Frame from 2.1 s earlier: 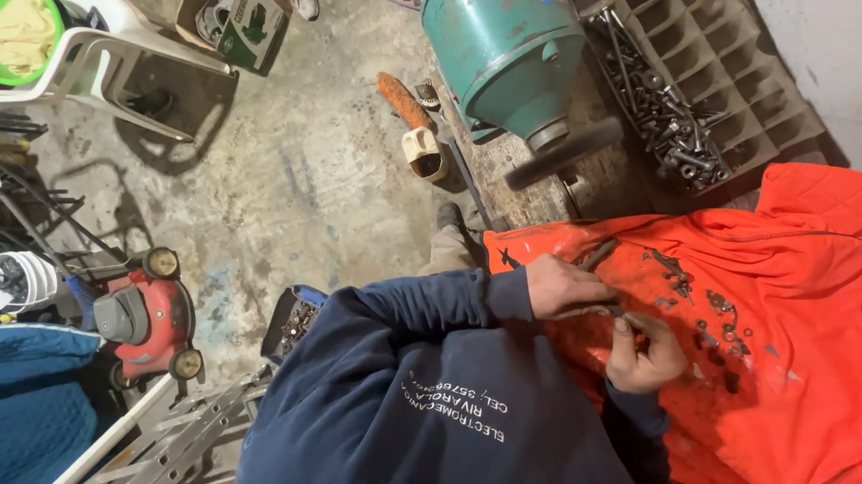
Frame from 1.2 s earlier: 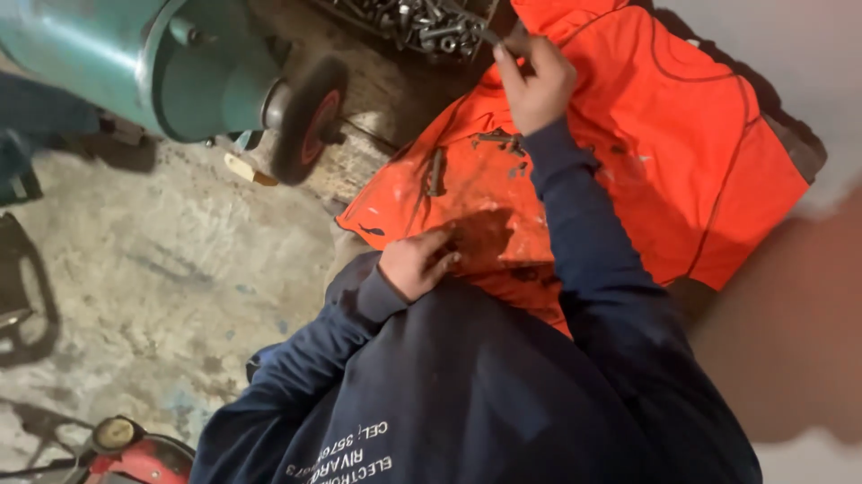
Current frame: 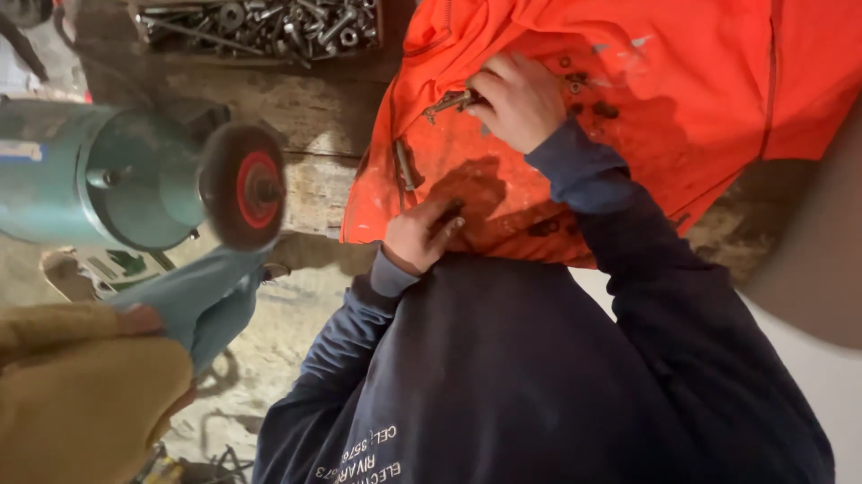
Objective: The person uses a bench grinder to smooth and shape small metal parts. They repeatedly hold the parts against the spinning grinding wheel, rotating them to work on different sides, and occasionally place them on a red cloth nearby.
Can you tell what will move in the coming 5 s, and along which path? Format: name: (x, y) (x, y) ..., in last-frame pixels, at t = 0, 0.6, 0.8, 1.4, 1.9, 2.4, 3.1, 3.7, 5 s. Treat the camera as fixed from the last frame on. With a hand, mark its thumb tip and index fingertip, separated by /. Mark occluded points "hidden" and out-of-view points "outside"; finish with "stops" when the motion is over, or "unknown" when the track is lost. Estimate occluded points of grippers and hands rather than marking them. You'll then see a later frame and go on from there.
slim hex-head bolt: (454, 101) (459, 171) (433, 189) (409, 190) (415, 179) (410, 185) stops
left hand: (459, 223)/(456, 202) (428, 211)/(412, 176) (410, 213)/(412, 201) (373, 221)/(370, 215) (373, 215)/(378, 225) (365, 217)/(375, 222) (369, 219)/(376, 219) (359, 214)/(371, 214) (368, 217)/(378, 227)
right hand: (468, 115)/(472, 87) (467, 174)/(463, 157) (436, 199)/(430, 182) (409, 200)/(409, 198) (409, 191)/(409, 188) (407, 190)/(409, 186) (409, 184)/(407, 191) (400, 194)/(399, 196) (399, 190)/(401, 198)

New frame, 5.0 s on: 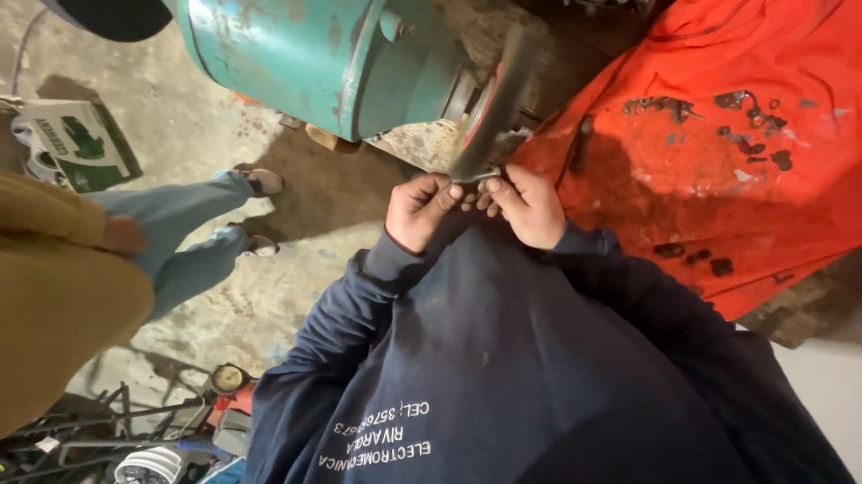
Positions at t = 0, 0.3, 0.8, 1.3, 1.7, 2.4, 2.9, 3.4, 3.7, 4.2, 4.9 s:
slim hex-head bolt: (475, 176) (482, 176) (476, 178) (490, 176) (460, 181) (483, 175) (459, 181) (486, 177) (470, 179) stops
left hand: (458, 191)/(459, 205) (463, 189)/(470, 199) (455, 185)/(465, 193) (465, 186)/(469, 198) (447, 188)/(457, 196) (460, 184)/(463, 199) (443, 189)/(452, 196) (464, 187)/(468, 197) (453, 187)/(458, 198) (458, 190)/(459, 173) (459, 178)/(462, 175)
right hand: (492, 181)/(484, 189) (496, 181)/(486, 185) (491, 186)/(484, 187) (502, 179)/(493, 186) (483, 188)/(478, 189) (498, 178)/(489, 177) (482, 186)/(478, 185) (498, 182)/(497, 170) (489, 183)/(494, 176) (482, 192)/(471, 193) (474, 190)/(466, 202)

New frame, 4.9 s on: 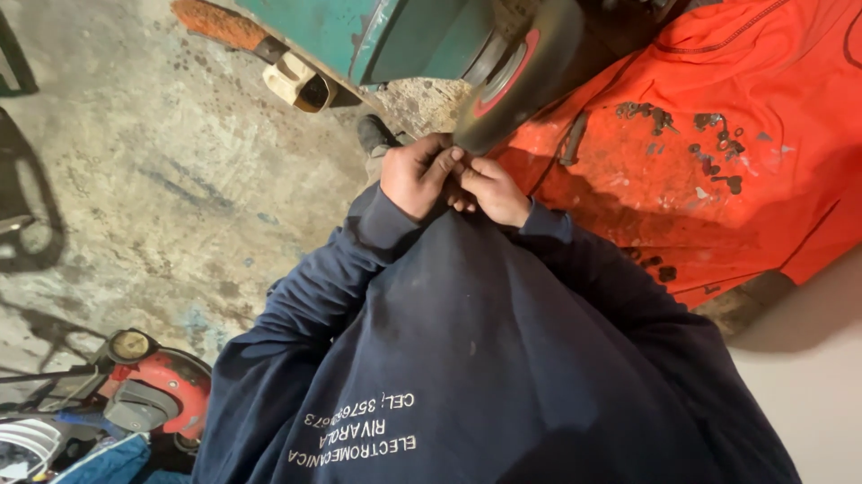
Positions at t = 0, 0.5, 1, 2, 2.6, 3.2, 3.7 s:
slim hex-head bolt: (461, 155) (465, 160) (477, 164) (479, 160) stops
left hand: (455, 150)/(458, 148) (454, 181)/(455, 164) (455, 168)/(456, 157) (466, 159)/(465, 166) (472, 154)/(463, 159) (471, 155)/(466, 159) (468, 155)/(470, 160)
right hand: (461, 168)/(450, 178) (466, 177)/(463, 158) (482, 174)/(479, 159) (493, 153)/(478, 172) (493, 147)/(499, 176) (489, 150)/(476, 165) (482, 154)/(476, 177)

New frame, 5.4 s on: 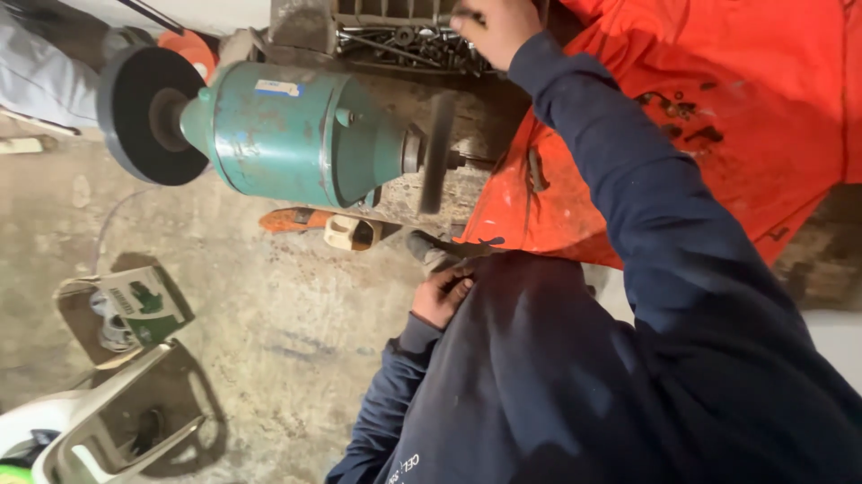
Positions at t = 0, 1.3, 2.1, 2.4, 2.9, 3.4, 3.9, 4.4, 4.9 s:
thick rusty bolt: (536, 169) (450, 221) (498, 225) (497, 202) (502, 202) (513, 172) stops
small metal washer: hidden hidden hidden hidden hidden (566, 153) (468, 259) (444, 259) (427, 245)
left hand: (471, 284)/(469, 270) (440, 256)/(429, 224) (477, 240)/(477, 231) (483, 221)/(480, 206) (476, 239)/(469, 216) (476, 254)/(470, 230) (469, 266)/(467, 255) (441, 267)/(437, 257) (426, 255)/(427, 251)

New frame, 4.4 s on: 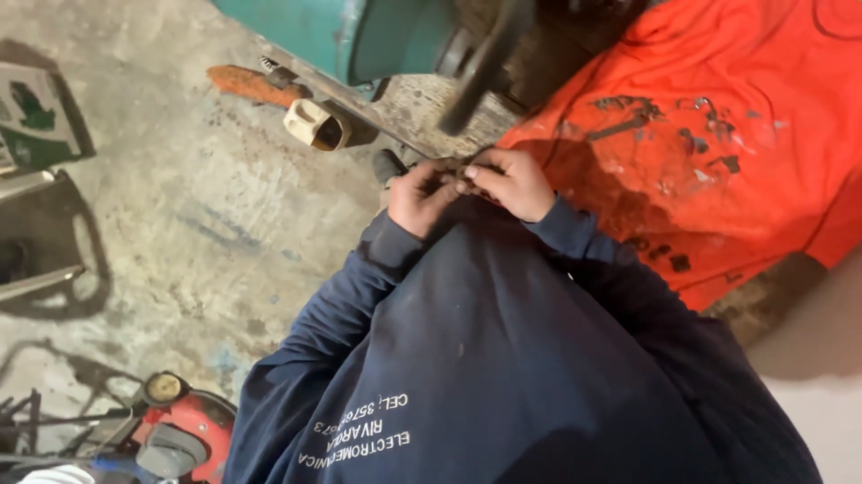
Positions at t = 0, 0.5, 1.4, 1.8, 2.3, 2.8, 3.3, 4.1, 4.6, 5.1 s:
small metal washer: (462, 175) (453, 151) (455, 145) (458, 143) (455, 143) (451, 148) (448, 169) (442, 145) stops
left hand: (458, 182)/(457, 169) (449, 160)/(451, 158) (447, 150)/(447, 155) (449, 148)/(448, 154) (448, 148)/(448, 151) (446, 159)/(450, 152) (446, 174)/(441, 168) (437, 151)/(439, 151) (429, 151)/(427, 155) (431, 151)/(429, 154)
right hand: (470, 173)/(466, 176) (464, 144)/(457, 151) (465, 137)/(455, 139) (468, 136)/(458, 139) (469, 132)/(460, 137) (467, 146)/(457, 145) (457, 170)/(459, 163) (452, 140)/(446, 139) stops

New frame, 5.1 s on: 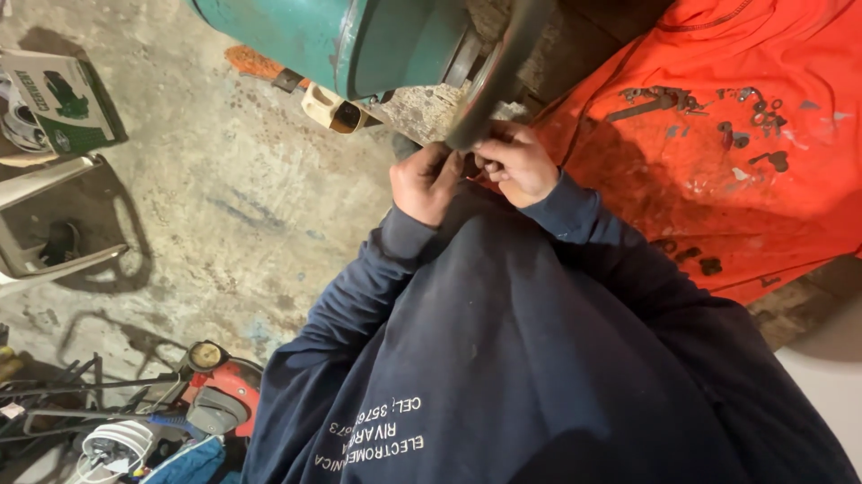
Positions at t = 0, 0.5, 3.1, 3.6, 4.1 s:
left hand: (455, 152)/(453, 155) (452, 165)/(453, 167) (469, 210)/(463, 211) (522, 164)/(522, 149) (529, 119)/(538, 98)
right hand: (479, 142)/(471, 138) (469, 163)/(469, 157) unknown

